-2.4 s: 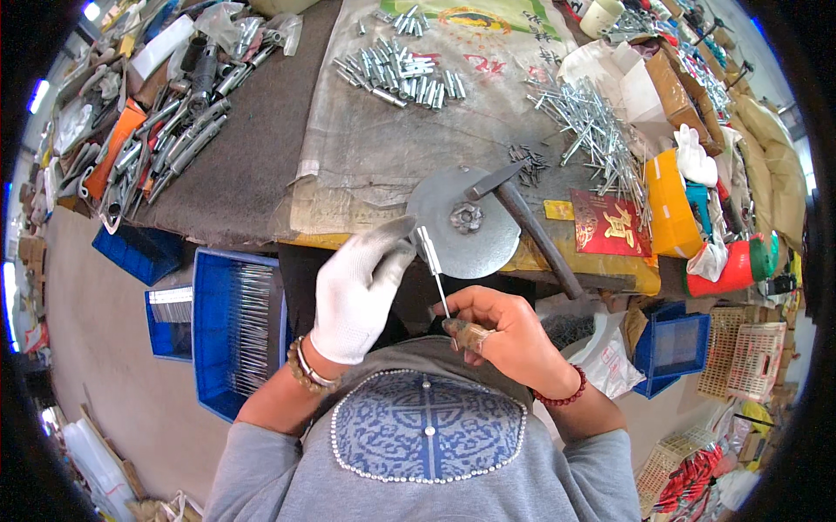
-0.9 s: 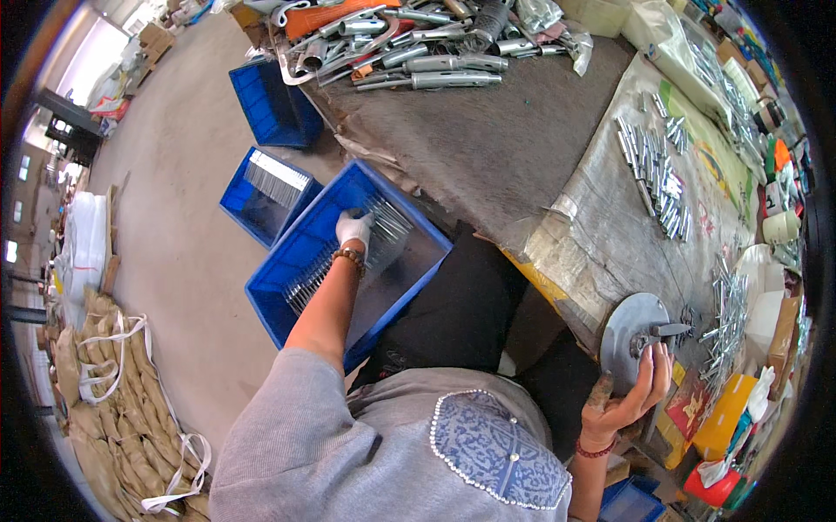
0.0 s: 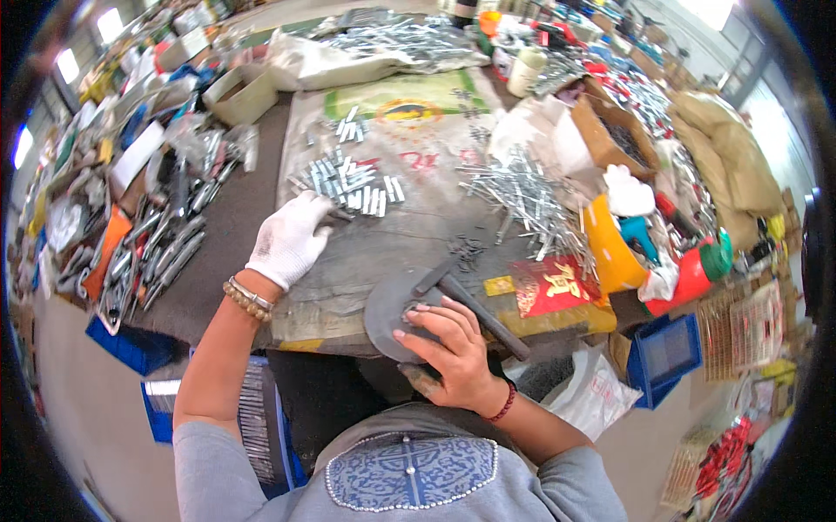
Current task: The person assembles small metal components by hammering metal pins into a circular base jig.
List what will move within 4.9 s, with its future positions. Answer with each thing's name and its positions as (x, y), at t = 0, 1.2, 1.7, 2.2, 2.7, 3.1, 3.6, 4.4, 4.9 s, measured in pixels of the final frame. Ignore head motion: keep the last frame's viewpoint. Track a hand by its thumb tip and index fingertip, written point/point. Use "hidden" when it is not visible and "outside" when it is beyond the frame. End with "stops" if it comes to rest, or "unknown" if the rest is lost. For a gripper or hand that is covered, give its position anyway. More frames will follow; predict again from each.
short metal socket: (334, 214) (374, 323) (376, 331) (385, 334) (389, 330) (390, 337) (393, 337) (401, 335) hidden
thin metal rod: hidden (499, 263) (425, 325) (420, 333) (419, 331) (417, 335) (430, 334) (447, 332) hidden
left hand: (325, 230)/(331, 213) (390, 337)/(381, 323) (385, 337)/(376, 326) (381, 343)/(381, 327) (382, 337)/(381, 324) (384, 344)/(383, 333) stops
right hand: (411, 370)/(401, 334) (515, 282)/(507, 273) (455, 341)/(444, 332) (446, 347)/(440, 336) (443, 343)/(436, 334) (451, 334)/(441, 326) (482, 278)/(473, 271) (423, 337)/(400, 288) (400, 345)/(377, 315)

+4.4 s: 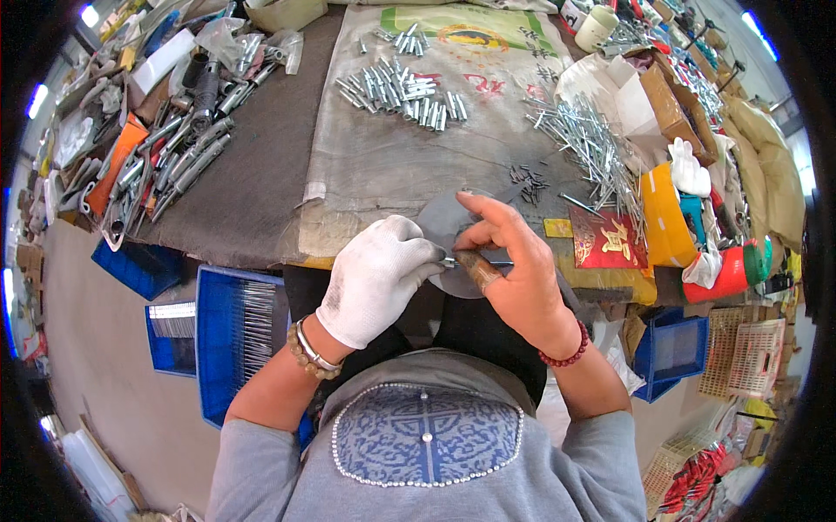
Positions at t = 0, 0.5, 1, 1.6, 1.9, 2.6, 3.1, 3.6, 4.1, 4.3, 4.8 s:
thin metal rod: (496, 265) hidden hidden (479, 259) (474, 260) hidden hidden hidden hidden hidden hidden
right hand: (469, 267)/(457, 204) (447, 272)/(428, 232) (449, 269)/(435, 230) (509, 278)/(508, 249) (454, 304)/(451, 287) (475, 270)/(468, 255) (468, 273)/(464, 266) (463, 273)/(460, 257) (467, 267)/(462, 261) (467, 261)/(462, 257) (461, 272)/(461, 271)

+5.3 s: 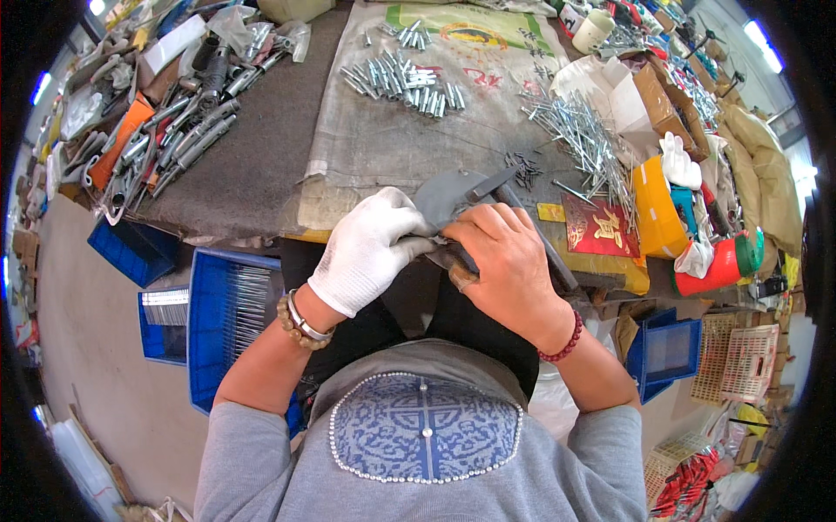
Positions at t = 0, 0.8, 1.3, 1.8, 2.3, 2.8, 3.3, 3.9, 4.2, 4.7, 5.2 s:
hammer with dark handle: (509, 198) (506, 239) (504, 223) (497, 218) stops
short metal socket: (436, 239) (434, 239) (434, 245) (432, 244) (411, 249) (254, 296) (252, 295) hidden hidden hidden hidden
thin metal rod: hidden (471, 243) (476, 246) (451, 281) (422, 299) (282, 315) hidden hidden hidden hidden hidden
small bunch of metal sockets: (410, 35) (410, 35) (410, 35) (410, 35) (410, 35) (410, 35) (410, 35) (410, 35) (410, 35) (408, 52) (394, 81)
left hand: (423, 250)/(420, 236) (424, 250)/(421, 233) (424, 254)/(421, 240) (415, 256)/(415, 230) (413, 274)/(397, 237) (261, 298)/(249, 291) (247, 286)/(236, 292) (228, 139)/(228, 126) (348, 57)/(349, 49) (396, 45)/(392, 38) (386, 77)/(380, 73)
right hand: (456, 260)/(452, 238) (524, 278)/(512, 227) (524, 258)/(509, 210) (464, 312)/(462, 290) (430, 334)/(421, 304) (454, 260)/(478, 211) (458, 265)/(488, 207) (436, 280)/(445, 235) (476, 185)/(469, 143) (414, 44)/(422, 36) (403, 71)/(406, 67)

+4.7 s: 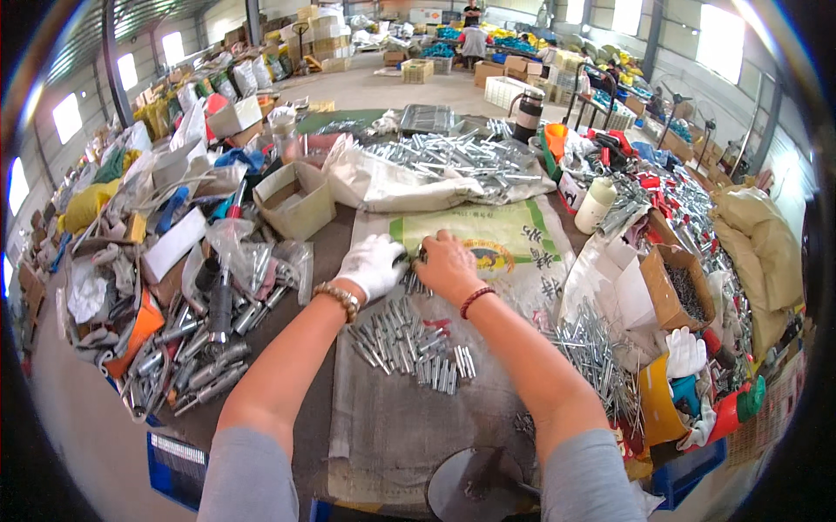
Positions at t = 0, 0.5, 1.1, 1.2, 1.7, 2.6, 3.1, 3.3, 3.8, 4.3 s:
short metal socket: hidden hidden hidden hidden hidden hidden (350, 459) (373, 478) (441, 491) (443, 493)
thin metal rod: (576, 430) (576, 430) (576, 430) (576, 430) (576, 430) (576, 430) (576, 430) (576, 430) (561, 430) (474, 501)
small bunch of metal sockets: (414, 274) (403, 321) (395, 412) (391, 427) (385, 446) hidden hidden hidden hidden hidden
pile of metal sockets: (410, 345) (410, 345) (395, 409) (395, 417) (393, 429) (390, 433) (409, 419) stops
left hand: (402, 267)/(397, 255) (394, 318)/(387, 307) (386, 422)/(378, 404) (378, 436)/(372, 420) (290, 419)/(270, 386) (315, 428)/(310, 401) (331, 465)/(331, 449) (373, 486)/(371, 469) (437, 497)/(439, 487) (434, 499)/(435, 489)
right hand: (419, 265)/(426, 251) (411, 310)/(413, 298) (406, 409)/(397, 389) (404, 426)/(396, 407) (346, 306)/(348, 294) (381, 427)/(371, 411) (386, 474)/(380, 459) (419, 497)/(414, 487) (566, 438)/(565, 431) (494, 503)/(488, 497)

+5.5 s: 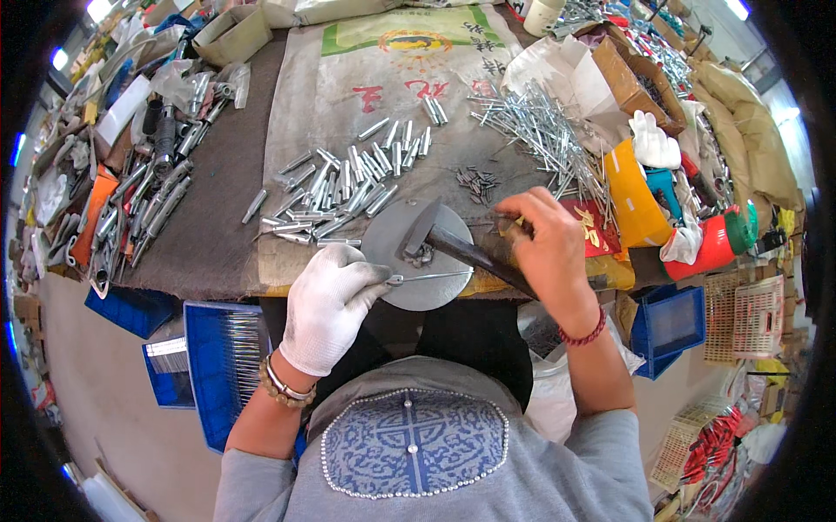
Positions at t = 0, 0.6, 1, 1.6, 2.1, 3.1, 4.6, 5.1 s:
short metal socket: (391, 279) (395, 280) (400, 278) (397, 275) (399, 277) (397, 286) (250, 333) hidden
thin metal rod: (432, 275) (439, 276) (440, 275) (440, 275) (440, 275) (419, 313) hidden hidden
left hand: (383, 288)/(383, 276) (388, 290)/(385, 275) (387, 290)/(388, 272) (385, 286)/(384, 275) (391, 288)/(390, 272) (380, 296)/(377, 270) (242, 332)/(232, 337) (222, 279)/(215, 271)
right hand: (509, 234)/(496, 214) (506, 214)/(494, 201) (438, 276)/(420, 264) (429, 285)/(414, 272) (492, 272)/(468, 227) (445, 341)/(441, 319) (444, 288)/(466, 231) (419, 308)/(431, 254)

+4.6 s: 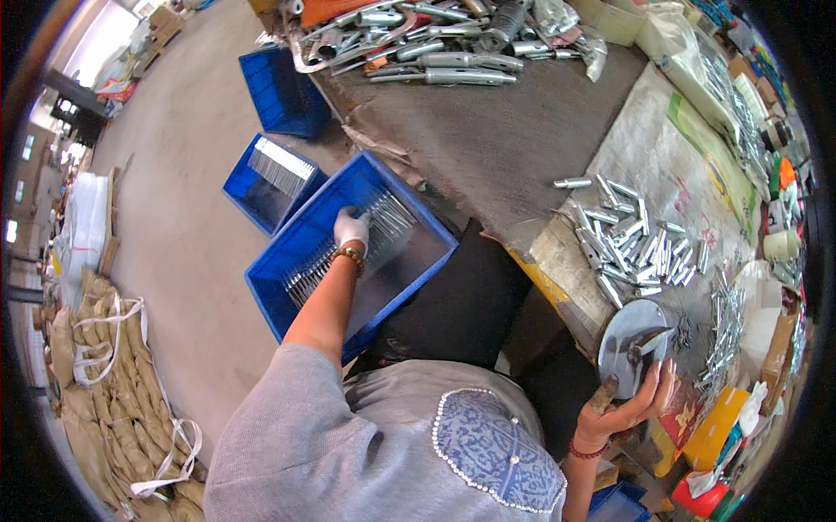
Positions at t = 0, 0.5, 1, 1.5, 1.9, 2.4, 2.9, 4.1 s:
short metal socket: hidden hidden (564, 202) (586, 326) (598, 342) stops
thin metal rod: hidden hidden hidden (691, 370) (672, 378) (616, 363) (614, 362) (619, 368)
left hand: (362, 215)/(347, 210) (467, 195)/(473, 185) (556, 216)/(577, 180) (584, 328)/(591, 310) (586, 346)/(599, 338) stops
right hand: (616, 379)/(663, 360) (592, 377)/(632, 350) (658, 404)/(682, 388) (690, 382)/(691, 377) (665, 385)/(682, 380) (620, 389)/(625, 380) (619, 384)/(623, 378) (659, 344)/(668, 335)

